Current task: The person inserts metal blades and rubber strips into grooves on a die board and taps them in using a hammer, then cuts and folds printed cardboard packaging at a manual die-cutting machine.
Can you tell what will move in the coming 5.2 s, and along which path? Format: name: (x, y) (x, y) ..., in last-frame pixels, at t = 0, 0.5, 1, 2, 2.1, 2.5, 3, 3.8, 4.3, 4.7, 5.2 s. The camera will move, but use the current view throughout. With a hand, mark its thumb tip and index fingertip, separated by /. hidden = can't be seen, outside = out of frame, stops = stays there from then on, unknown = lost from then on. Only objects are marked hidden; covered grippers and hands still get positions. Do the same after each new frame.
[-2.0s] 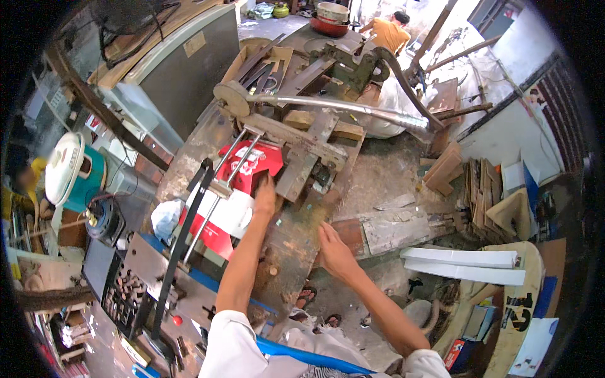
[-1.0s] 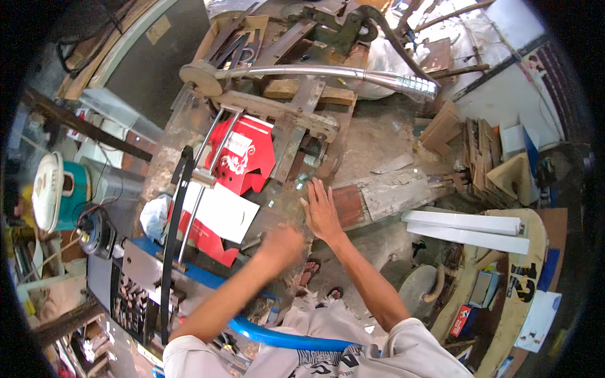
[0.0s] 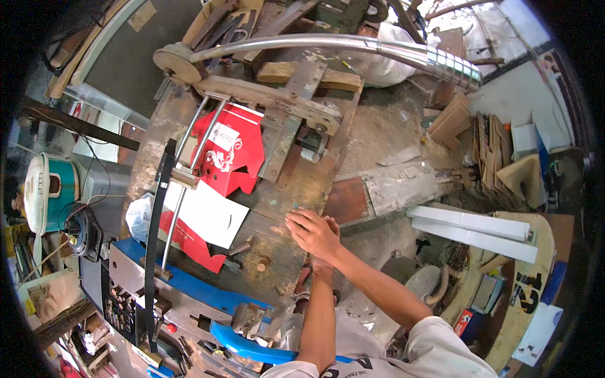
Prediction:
left hand: (315, 230)/(328, 217) (307, 233)/(320, 219) (420, 236)/(404, 247) outside outside outside outside outside outside outside outside
right hand: (294, 231)/(289, 220) (313, 248)/(308, 237) (402, 337)/(399, 339) outside outside outside outside outside outside outside outside

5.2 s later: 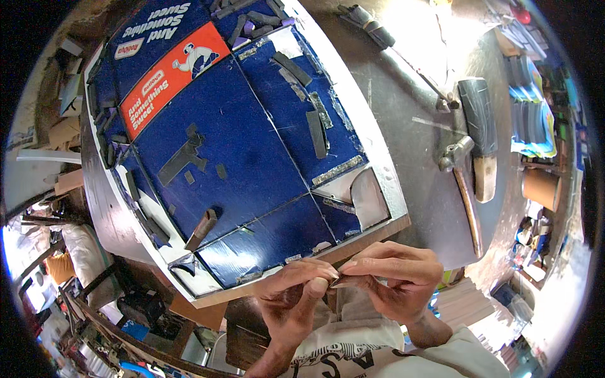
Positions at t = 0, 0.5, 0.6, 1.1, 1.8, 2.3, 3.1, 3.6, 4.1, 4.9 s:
ball-peen hammer with wooden handle: (465, 193) (465, 193) (465, 193) (465, 193) (465, 193) (465, 193) (465, 193) (465, 193) (464, 190) (379, 227)
small metal blade piece: (336, 278) (344, 281) (352, 286) (344, 263) (336, 177) (326, 183) (321, 179) stops
left hand: (322, 279)/(326, 271) (330, 285)/(327, 278) (334, 291)/(333, 283) (326, 279)/(331, 268) (309, 205)/(303, 154) (313, 200)/(304, 150) (310, 197)/(306, 142) (312, 197)/(305, 152) (311, 199)/(308, 183) (310, 198)/(309, 167)
right hand: (351, 275)/(346, 263) (353, 283)/(351, 270) (357, 286)/(355, 275) (348, 271)/(348, 259) (352, 186)/(343, 182) (353, 183)/(337, 172) (351, 197)/(328, 188) (347, 217)/(330, 190) (463, 203)/(474, 189) (378, 259)/(385, 226)

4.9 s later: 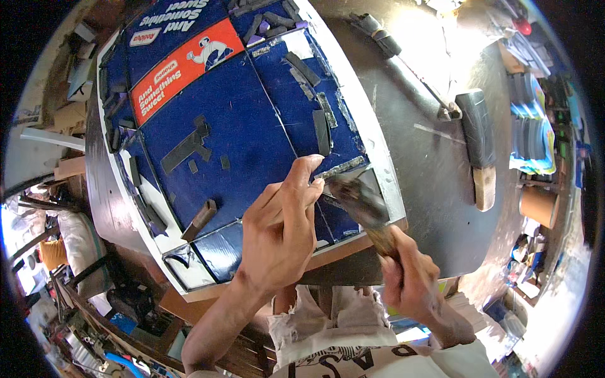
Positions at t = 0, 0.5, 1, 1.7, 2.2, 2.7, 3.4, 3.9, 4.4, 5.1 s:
ball-peen hammer with wooden handle: (376, 230) (368, 225) (403, 224) (456, 278) (460, 316) (402, 262) (433, 210) (452, 193) stops
dark grey rubber strip: (181, 152) (181, 152) (181, 152) (181, 152) (181, 152) (181, 152) (181, 152) (187, 151) (187, 161) (188, 175)
left hand: (310, 195)/(312, 163) (312, 195)/(298, 152) (319, 189)/(291, 136) (272, 211)/(237, 167) (271, 209)/(252, 174) (267, 216)/(247, 175) (214, 181)/(206, 161) (202, 154)/(194, 151) (200, 159)/(190, 156) (229, 229)/(227, 225)
right hand: (374, 262)/(382, 228) (372, 252)/(377, 219) (392, 261)/(391, 227) (414, 303)/(408, 275) (393, 312)/(402, 299) (384, 289)/(394, 265) (424, 238)/(442, 216) (452, 208)/(466, 188) (360, 260)/(363, 246) (280, 147)/(250, 141)

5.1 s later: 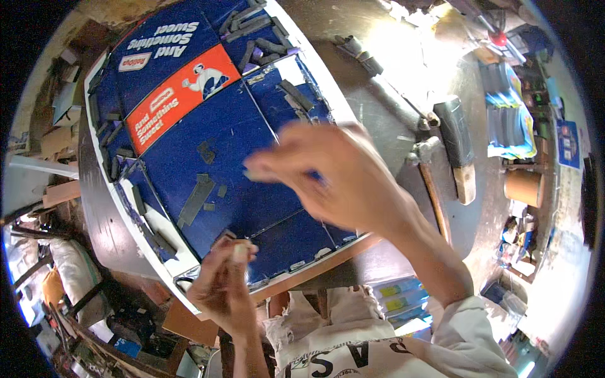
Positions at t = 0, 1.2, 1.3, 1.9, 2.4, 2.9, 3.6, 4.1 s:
ball-peen hammer with wooden handle: (435, 194) (435, 194) (435, 194) (435, 194) (435, 194) (435, 194) (430, 187) (407, 206)
small metal blade piece: hidden (372, 259) (374, 267) (366, 275) (367, 188) (352, 184) stops
left hand: (243, 248)/(241, 244) (370, 262)/(357, 259) (374, 268)/(360, 264) (353, 277)/(334, 271) (327, 207)/(319, 171) (333, 196)/(337, 153) (337, 202)/(342, 176) (342, 197)/(337, 170)
right hand: (284, 173)/(257, 168) (385, 276)/(373, 249) (392, 274)/(382, 261) (376, 285)/(372, 261) (386, 190)/(380, 179) (367, 191)/(365, 179) (440, 197)/(446, 184) (402, 220)/(415, 202)

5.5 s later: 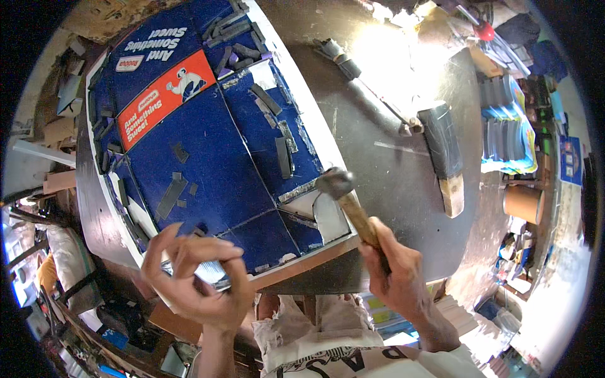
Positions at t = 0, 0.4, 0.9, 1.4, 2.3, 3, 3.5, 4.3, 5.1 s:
ball-peen hammer with wooden handle: (359, 219) (369, 237) (367, 244) (386, 231) (398, 290) (391, 280) (446, 256) (407, 254) (339, 282)
short steel chisel punch: (197, 236) (189, 247) (164, 259) (256, 206) (307, 204) (315, 196) (250, 190) (293, 206) (301, 211)
left hand: (221, 252)/(174, 222) (201, 250)/(187, 234) (162, 249)/(166, 243) (272, 213)/(258, 186) (292, 218)/(303, 188) (306, 209)/(303, 174) (262, 195)/(256, 175) (279, 212)/(295, 191) (297, 217)/(295, 202)
right hand: (365, 248)/(372, 214) (364, 262)/(375, 229) (361, 262)/(370, 228) (378, 259)/(388, 227) (380, 309)/(399, 263) (384, 305)/(403, 262) (419, 282)/(427, 249) (398, 285)/(400, 253) (362, 322)/(364, 283)

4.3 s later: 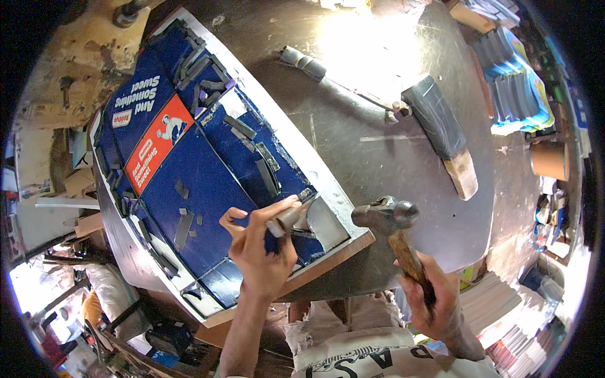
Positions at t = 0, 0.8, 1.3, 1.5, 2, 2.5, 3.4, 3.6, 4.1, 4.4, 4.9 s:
ball-peen hammer with wooden handle: (405, 252) (330, 290) (327, 280) (348, 281) (394, 263) (380, 276) (372, 277) (374, 277) (313, 329) (313, 324) (297, 309)
short steel chisel punch: (288, 218) (296, 222) (290, 223) (284, 212) (256, 229) (254, 230) (257, 233) (264, 235) (258, 244) (261, 246) (265, 240)
left hand: (280, 225)/(286, 204) (297, 227)/(290, 214) (288, 222)/(289, 209) (281, 218)/(277, 206) (269, 225)/(262, 216) (268, 224)/(264, 216) (266, 227)/(259, 222) (265, 231)/(258, 223) (262, 233)/(252, 229) (262, 234)/(254, 232) (264, 234)/(257, 235)
right hand: (405, 283)/(406, 248) (370, 323)/(365, 285) (363, 326)/(356, 280) (373, 316)/(374, 274) (394, 297)/(401, 259) (384, 311)/(388, 275) (379, 309)/(381, 274) (379, 308)/(382, 274) (339, 362)/(330, 322) (345, 348)/(338, 308) (339, 335)/(331, 300)

